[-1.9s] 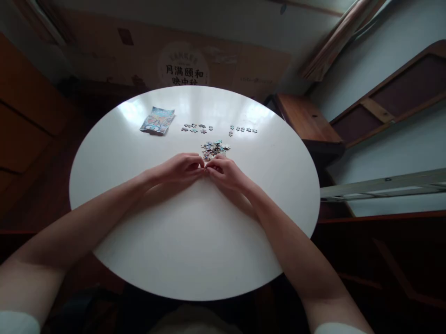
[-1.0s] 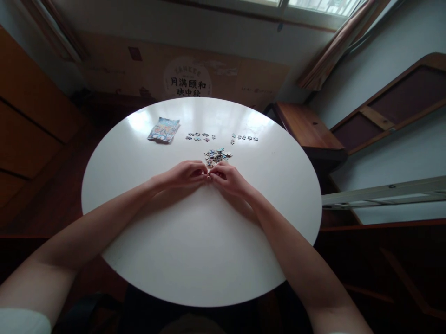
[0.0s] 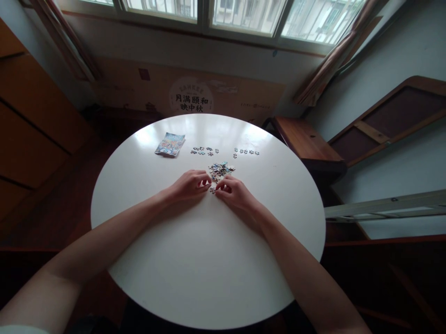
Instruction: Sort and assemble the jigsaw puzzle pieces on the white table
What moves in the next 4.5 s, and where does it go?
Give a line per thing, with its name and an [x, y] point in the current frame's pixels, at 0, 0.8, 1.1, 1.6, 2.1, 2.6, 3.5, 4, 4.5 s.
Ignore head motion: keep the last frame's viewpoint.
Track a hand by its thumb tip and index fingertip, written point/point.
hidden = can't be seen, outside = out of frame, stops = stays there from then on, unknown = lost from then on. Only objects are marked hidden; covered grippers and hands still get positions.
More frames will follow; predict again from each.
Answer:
small jigsaw puzzle piece: [213, 192] [215, 192] [239, 191] [248, 176] [243, 167] [245, 163] [240, 157] stops
left hand: [209, 185]/[209, 187] [202, 179]/[207, 180] stops
right hand: [216, 193]/[216, 193] [217, 193]/[213, 193] [239, 191]/[239, 192] [251, 176]/[244, 177] [250, 171]/[239, 165] [253, 167]/[242, 164] [245, 162]/[238, 158] [224, 169]/[218, 167] [221, 168]/[220, 168]

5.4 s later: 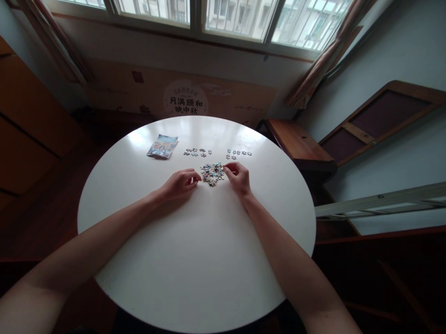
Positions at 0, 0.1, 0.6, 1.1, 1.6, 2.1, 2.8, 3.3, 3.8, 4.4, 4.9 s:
small jigsaw puzzle piece: [222, 167] [223, 166] [206, 175] [205, 178] [205, 175] [205, 176] [211, 153] [210, 158] stops
left hand: [196, 182]/[200, 183] [197, 180]/[201, 181] [205, 180]/[203, 182] [203, 181]/[205, 178] [202, 179]/[204, 176] [204, 181]/[203, 179] [199, 178]/[204, 175] [199, 178]/[203, 177] [199, 179]/[204, 177] [200, 185]/[202, 185] [199, 184]/[201, 185]
right hand: [224, 167]/[225, 168] [222, 167]/[223, 167] [208, 175]/[209, 177] [207, 177]/[207, 176] [206, 177]/[206, 172] [205, 177]/[206, 176] [214, 154]/[209, 153] [210, 160]/[207, 162] [214, 166]/[210, 165] [212, 184]/[214, 180] [212, 183]/[214, 182]

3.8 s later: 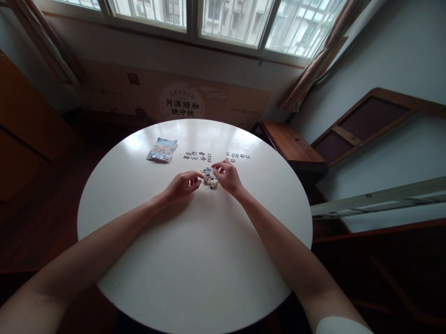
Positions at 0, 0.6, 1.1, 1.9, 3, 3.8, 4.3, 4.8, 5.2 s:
left hand: [199, 182]/[204, 180] [200, 188]/[202, 188] [200, 187]/[201, 188] [201, 187]/[202, 189] [202, 189]/[202, 186] [203, 186]/[204, 182] [203, 190]/[204, 187] stops
right hand: [214, 169]/[210, 168] [212, 187]/[215, 183] [213, 186]/[214, 185] [207, 184]/[206, 182] [205, 184]/[205, 184] [209, 185]/[206, 182] [209, 188]/[206, 188] stops

